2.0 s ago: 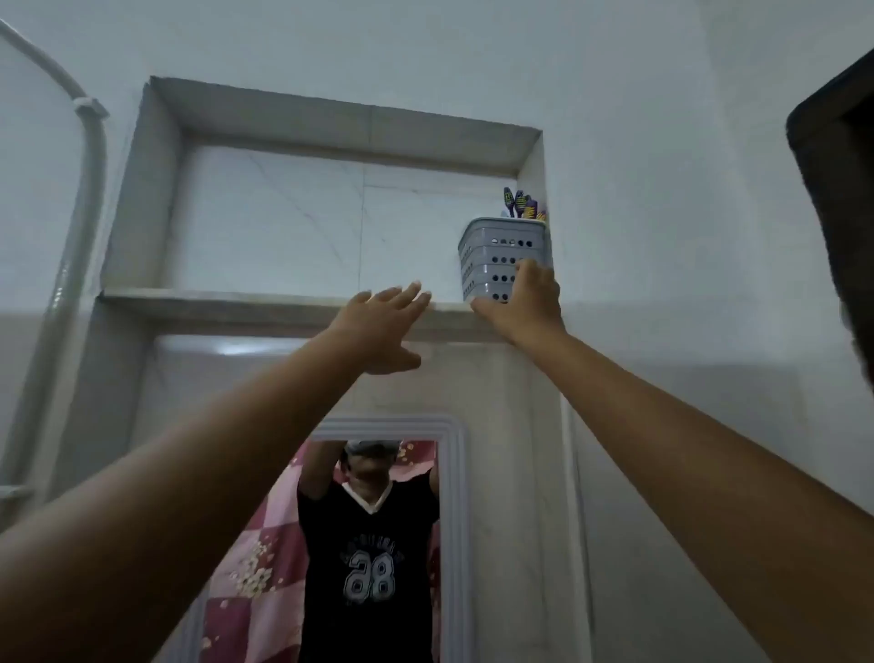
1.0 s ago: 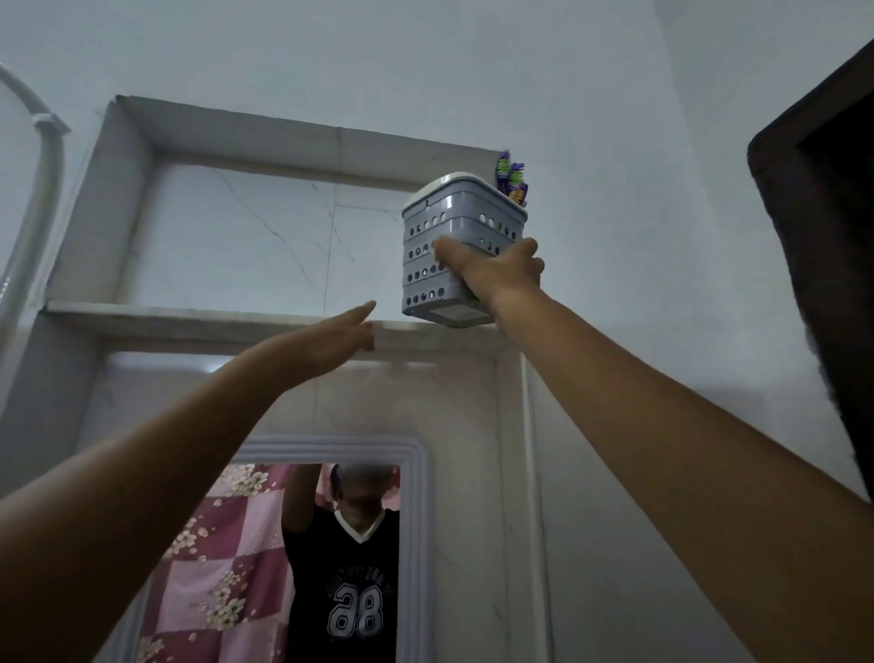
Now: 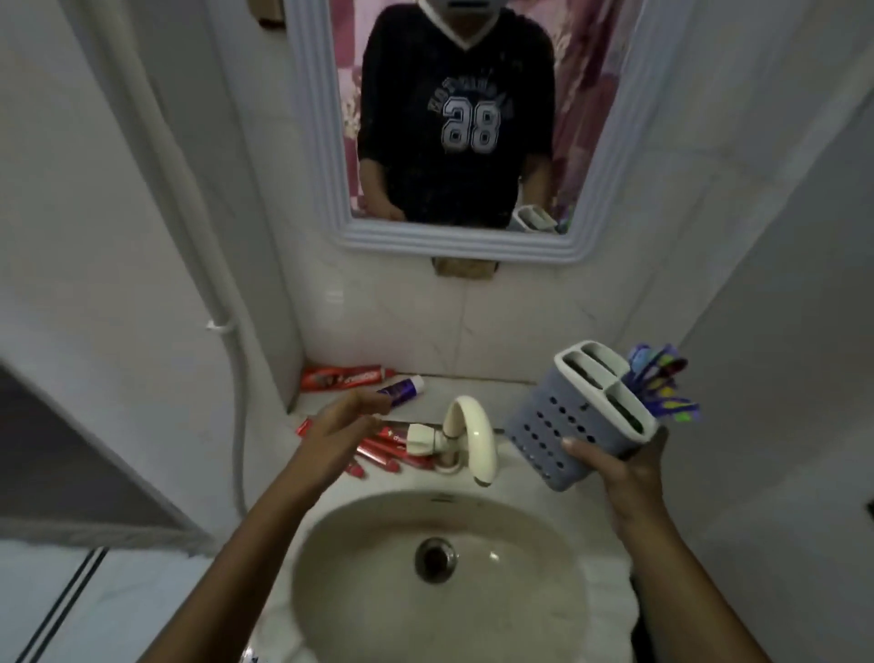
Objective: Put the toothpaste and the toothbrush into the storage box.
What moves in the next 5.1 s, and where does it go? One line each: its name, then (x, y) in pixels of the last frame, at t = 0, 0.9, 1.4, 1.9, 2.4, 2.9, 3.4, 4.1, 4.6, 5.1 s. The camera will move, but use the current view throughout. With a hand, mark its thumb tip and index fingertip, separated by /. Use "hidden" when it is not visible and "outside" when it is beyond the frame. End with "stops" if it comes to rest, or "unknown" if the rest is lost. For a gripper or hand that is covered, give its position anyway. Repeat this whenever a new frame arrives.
gray perforated toothbrush storage box: (580, 417) (512, 394) stops
purple and red toothpaste tube with white cap: (396, 392) (401, 389) (510, 345) stops
large red toothpaste tube: (344, 377) (344, 377) (344, 377) (344, 377) (363, 378) (441, 345) (502, 362) (489, 357) stops
small red toothpaste tube: (392, 433) (392, 433) (392, 433) (392, 433) (392, 433) (392, 433) (392, 433) (392, 433) (385, 432) (397, 378)
left hand: (375, 422)/(389, 406) (394, 403)/(394, 383) (471, 340)/(490, 336) (415, 354)/(427, 349) (364, 398)/(354, 374) (428, 362)/(438, 332) (479, 352)/(508, 347) (457, 375)/(466, 349) (371, 428)/(374, 417) (378, 364)/(384, 362)
right hand: (560, 448)/(614, 410) (496, 432)/(523, 399) (492, 428)/(519, 403) (491, 433)/(528, 400) (497, 436)/(525, 401) (492, 426)/(519, 405) (494, 432)/(524, 407) (498, 434)/(529, 400) stops

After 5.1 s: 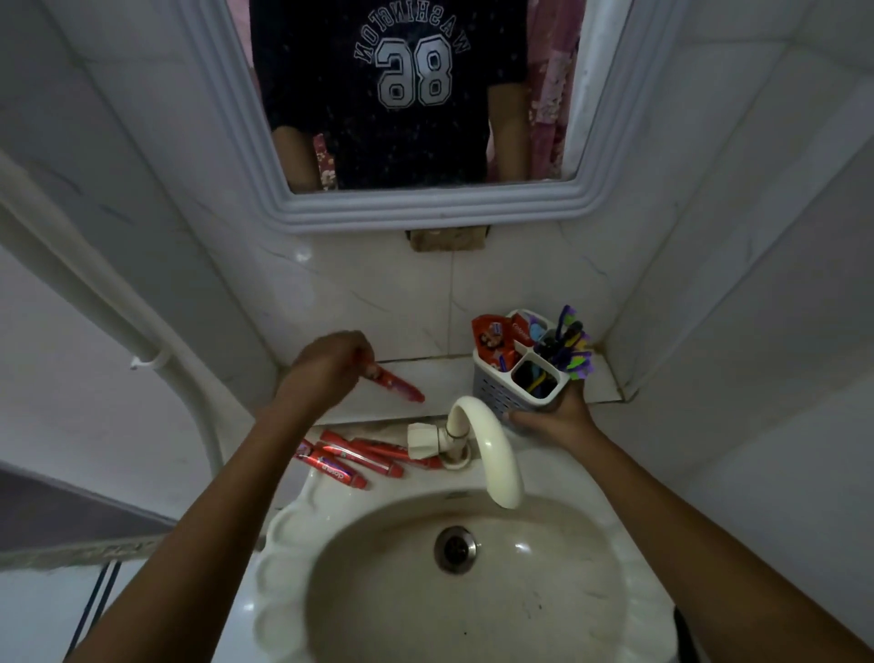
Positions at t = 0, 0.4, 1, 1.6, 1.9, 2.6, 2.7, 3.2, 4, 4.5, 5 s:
small red toothpaste tube: (386, 380) (485, 319) hidden hidden hidden hidden hidden hidden hidden hidden hidden
small red toothpaste tube: (395, 452) (395, 452) (395, 452) (395, 456) (403, 454) (461, 324) (500, 332) (538, 370) hidden hidden hidden
small red toothpaste tube: (361, 455) (361, 455) (361, 455) (361, 455) (361, 455) (361, 455) (361, 455) (361, 455) (367, 444) (469, 322) (528, 378)
left hand: (361, 365)/(368, 361) (482, 308)/(484, 296) (440, 331)/(432, 304) (383, 464)/(388, 442) (391, 462)/(398, 437) (438, 317)/(444, 303) (482, 321)/(489, 308) (504, 354)/(515, 329) (347, 439)/(351, 429) (458, 317)/(463, 296) (439, 354)/(448, 335)
right hand: (510, 419)/(543, 374) (511, 422)/(539, 376) (512, 418)/(542, 377) (511, 416)/(543, 371) (510, 417)/(543, 373) (509, 416)/(543, 374) (512, 414)/(538, 376) (505, 396)/(536, 378) (504, 416)/(535, 373) (503, 408)/(530, 374) (505, 416)/(545, 377)

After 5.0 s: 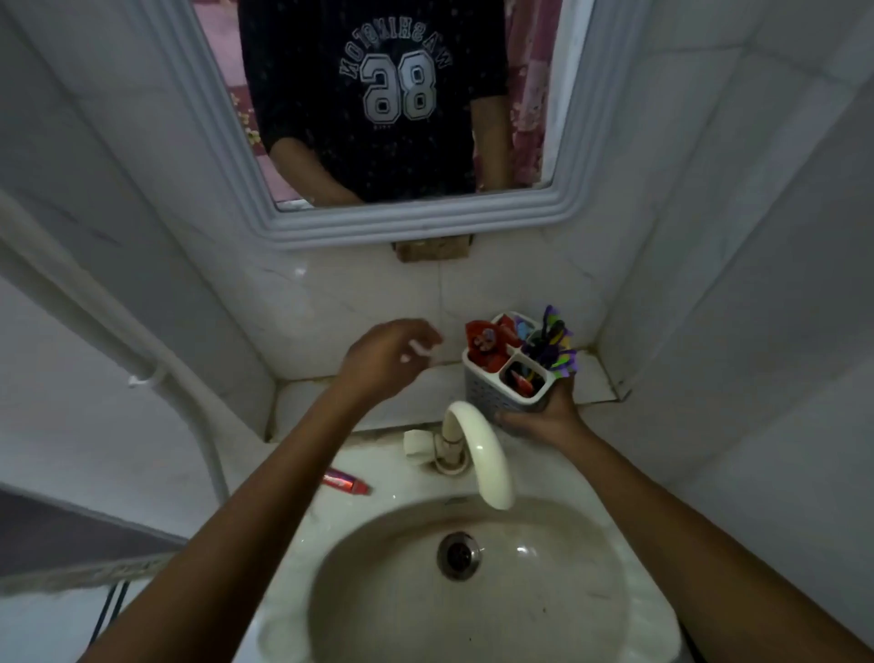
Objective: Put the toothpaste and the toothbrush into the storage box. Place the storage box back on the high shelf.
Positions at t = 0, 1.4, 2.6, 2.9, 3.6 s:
gray perforated toothbrush storage box: (508, 373) (507, 373) (554, 365) (795, 148) hidden
small red toothpaste tube: (339, 480) (511, 351) (574, 363) (574, 363) hidden
left hand: (431, 361)/(439, 342) (490, 336)/(502, 323) (523, 326)/(524, 308) outside unknown
right hand: (500, 419)/(539, 380) (491, 420)/(518, 373) (539, 401)/(589, 348) (776, 193)/outside unknown

